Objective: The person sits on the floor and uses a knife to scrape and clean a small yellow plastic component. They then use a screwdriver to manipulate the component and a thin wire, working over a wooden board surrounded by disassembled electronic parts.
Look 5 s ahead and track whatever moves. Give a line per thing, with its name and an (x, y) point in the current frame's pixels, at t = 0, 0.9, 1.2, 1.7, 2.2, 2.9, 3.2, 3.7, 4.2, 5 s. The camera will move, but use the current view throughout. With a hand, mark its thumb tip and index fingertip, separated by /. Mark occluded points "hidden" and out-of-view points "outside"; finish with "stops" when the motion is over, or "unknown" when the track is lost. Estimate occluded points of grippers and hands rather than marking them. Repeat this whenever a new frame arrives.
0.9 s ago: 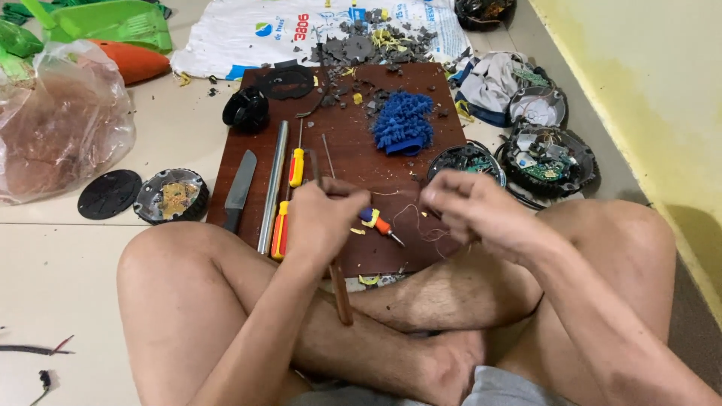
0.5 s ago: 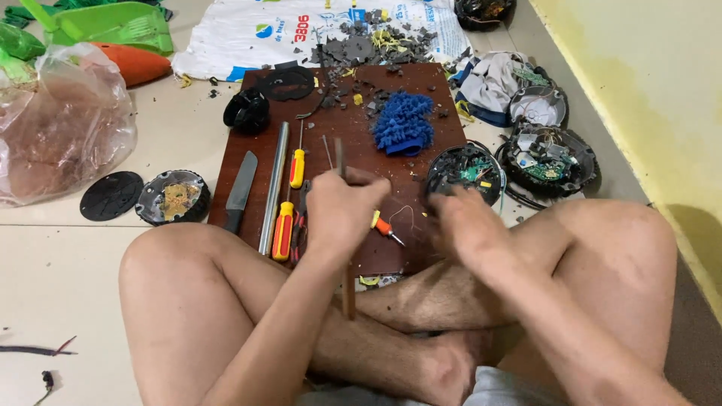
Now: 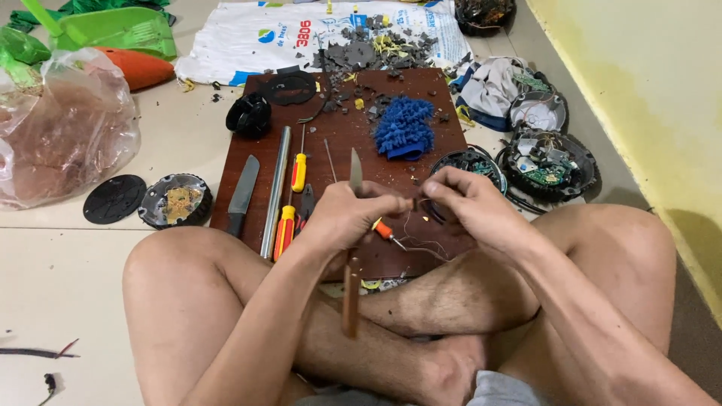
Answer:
wooden-handled knife: (352, 250) hidden hidden hidden (384, 282) stops
thin copper wire: (408, 231) (403, 211) (384, 225) (394, 202) (410, 208) (401, 233) (406, 227) (405, 229) (391, 233) (400, 224)
left hand: (409, 211)/(405, 206) (382, 215)/(377, 208) (390, 220)/(381, 214) (391, 175)/(384, 170) (392, 190)/(379, 193) (395, 260)/(389, 252) (378, 245)/(370, 238) (379, 242)/(369, 236) (383, 264)/(383, 256) (367, 239)/(368, 234)
right hand: (425, 186)/(416, 194) (435, 193)/(437, 164) (391, 239)/(383, 223) (407, 194)/(400, 185) (415, 246)/(406, 246) (403, 240)/(401, 246) (387, 265)/(383, 270) (389, 278)/(392, 247) (391, 244)/(387, 245) (417, 280)/(416, 283)

